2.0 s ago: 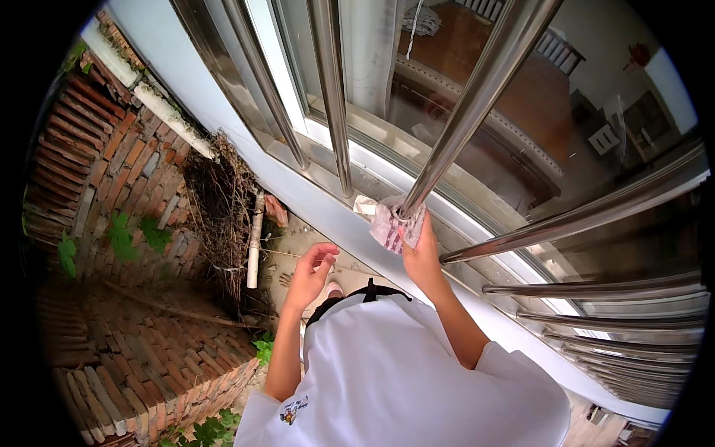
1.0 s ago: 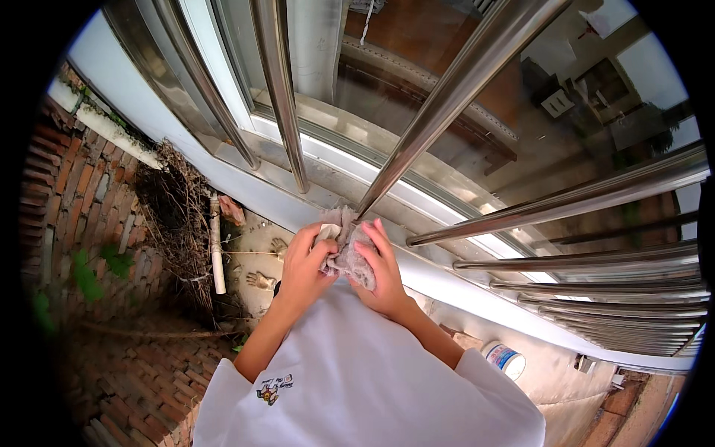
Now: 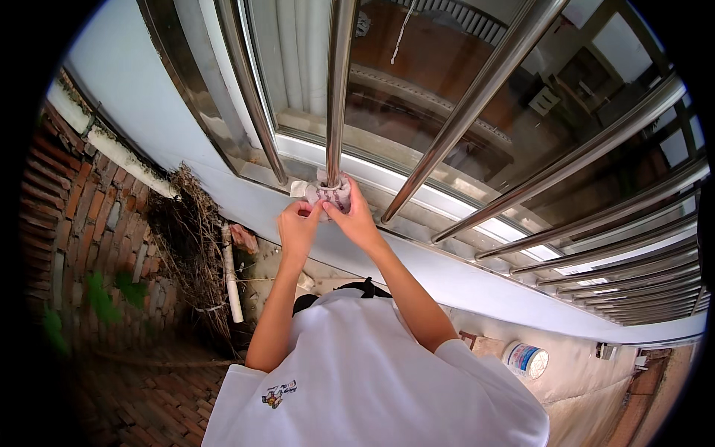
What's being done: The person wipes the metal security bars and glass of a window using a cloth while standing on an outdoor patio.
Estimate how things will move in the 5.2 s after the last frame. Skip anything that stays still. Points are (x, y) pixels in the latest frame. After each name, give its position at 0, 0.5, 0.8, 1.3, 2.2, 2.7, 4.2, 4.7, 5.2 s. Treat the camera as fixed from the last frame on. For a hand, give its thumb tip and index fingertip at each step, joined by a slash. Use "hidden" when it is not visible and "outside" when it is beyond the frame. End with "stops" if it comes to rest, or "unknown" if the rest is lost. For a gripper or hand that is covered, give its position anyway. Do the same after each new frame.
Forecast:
pale pink cleaning cloth: (331, 194) (330, 192) (326, 126) outside (325, 182) (339, 199) (277, 167) (239, 53) hidden
left hand: (325, 211)/(307, 207) (344, 215)/(323, 197) (347, 161)/(314, 146) unknown
right hand: (325, 206)/(338, 176) (320, 182)/(332, 175) (317, 110)/(333, 116) unknown

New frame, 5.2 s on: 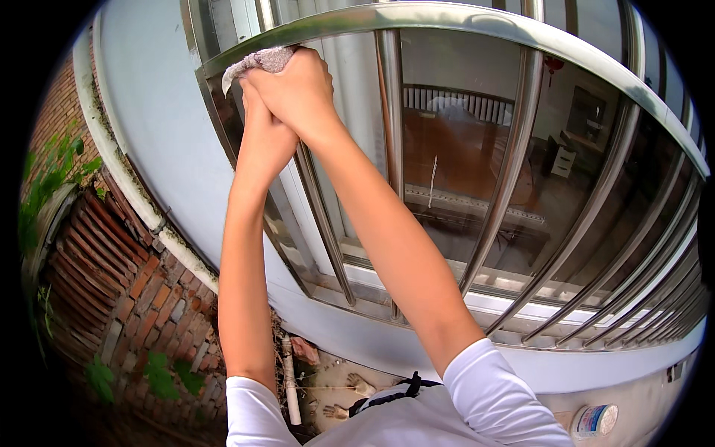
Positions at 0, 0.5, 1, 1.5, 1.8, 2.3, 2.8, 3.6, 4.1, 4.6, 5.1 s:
pale pink cleaning cloth: (261, 63) (272, 87) (304, 283) (326, 286) (326, 293) (315, 288) (314, 292) (318, 293) (330, 296) (321, 289) (366, 319)
left hand: (307, 97)/(275, 64) (315, 146)/(258, 105) (303, 357)/(303, 344) (335, 389)/(336, 384) (330, 386)/(332, 380) (300, 414)/(303, 410) (285, 390)/(286, 386) (304, 345)/(308, 344) stops
right hand: (255, 76)/(269, 72) (267, 102)/(291, 82) (323, 289)/(309, 257) (317, 287)/(322, 275) (322, 298)/(324, 291) (311, 296)/(320, 274) (317, 297)/(316, 279) (323, 303)/(322, 280) (333, 310)/(334, 284) (327, 306)/(326, 279) (354, 331)/(376, 308)

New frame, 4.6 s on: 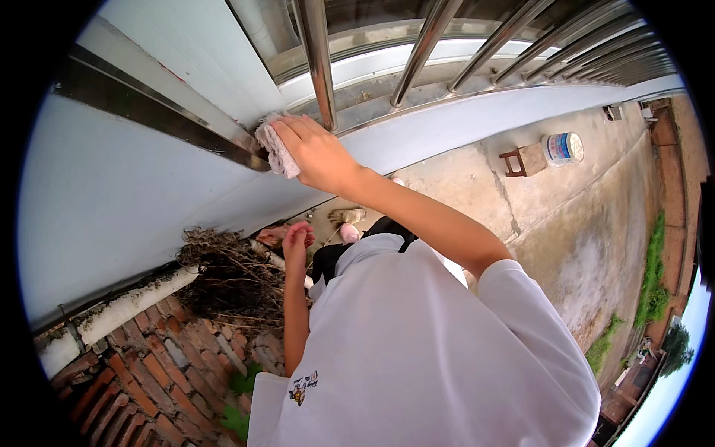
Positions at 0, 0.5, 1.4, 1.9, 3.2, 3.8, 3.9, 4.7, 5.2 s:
pale pink cleaning cloth: (278, 146) (380, 130) (353, 130) (350, 120) (417, 95) (422, 99) (406, 108) (346, 113) (459, 112)
left hand: (302, 230)/(306, 224) (296, 234)/(299, 230) (318, 213)/(322, 208) (314, 234)/(316, 226) (328, 35)/(304, 66) (316, 37)/(300, 67) (316, 36)/(303, 65) (313, 38)/(302, 66) (309, 40)/(298, 70)
right hand: (302, 161)/(276, 127) (374, 157)/(384, 107) (373, 151)/(355, 121) (366, 140)/(354, 108) (427, 111)/(422, 88) (427, 116)/(425, 85) (413, 128)/(409, 91) (359, 130)/(354, 100) (466, 134)/(469, 106)

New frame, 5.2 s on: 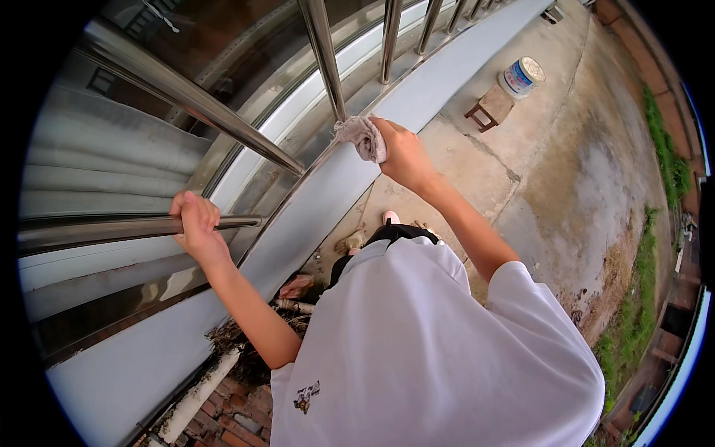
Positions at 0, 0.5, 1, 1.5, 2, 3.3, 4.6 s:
pale pink cleaning cloth: (362, 137) (327, 141) (363, 89) (327, 115) (352, 106) (359, 111) (390, 68)
left hand: (184, 189)/(193, 215) (185, 184)/(193, 213) (185, 188)/(193, 212) (167, 205)/(180, 230) (160, 212)/(177, 235) stops
right hand: (380, 155)/(368, 127) (353, 154)/(334, 133) (360, 90)/(346, 88) (308, 102)/(311, 106) (366, 117)/(357, 93) (365, 118)/(349, 100) (390, 81)/(387, 47)

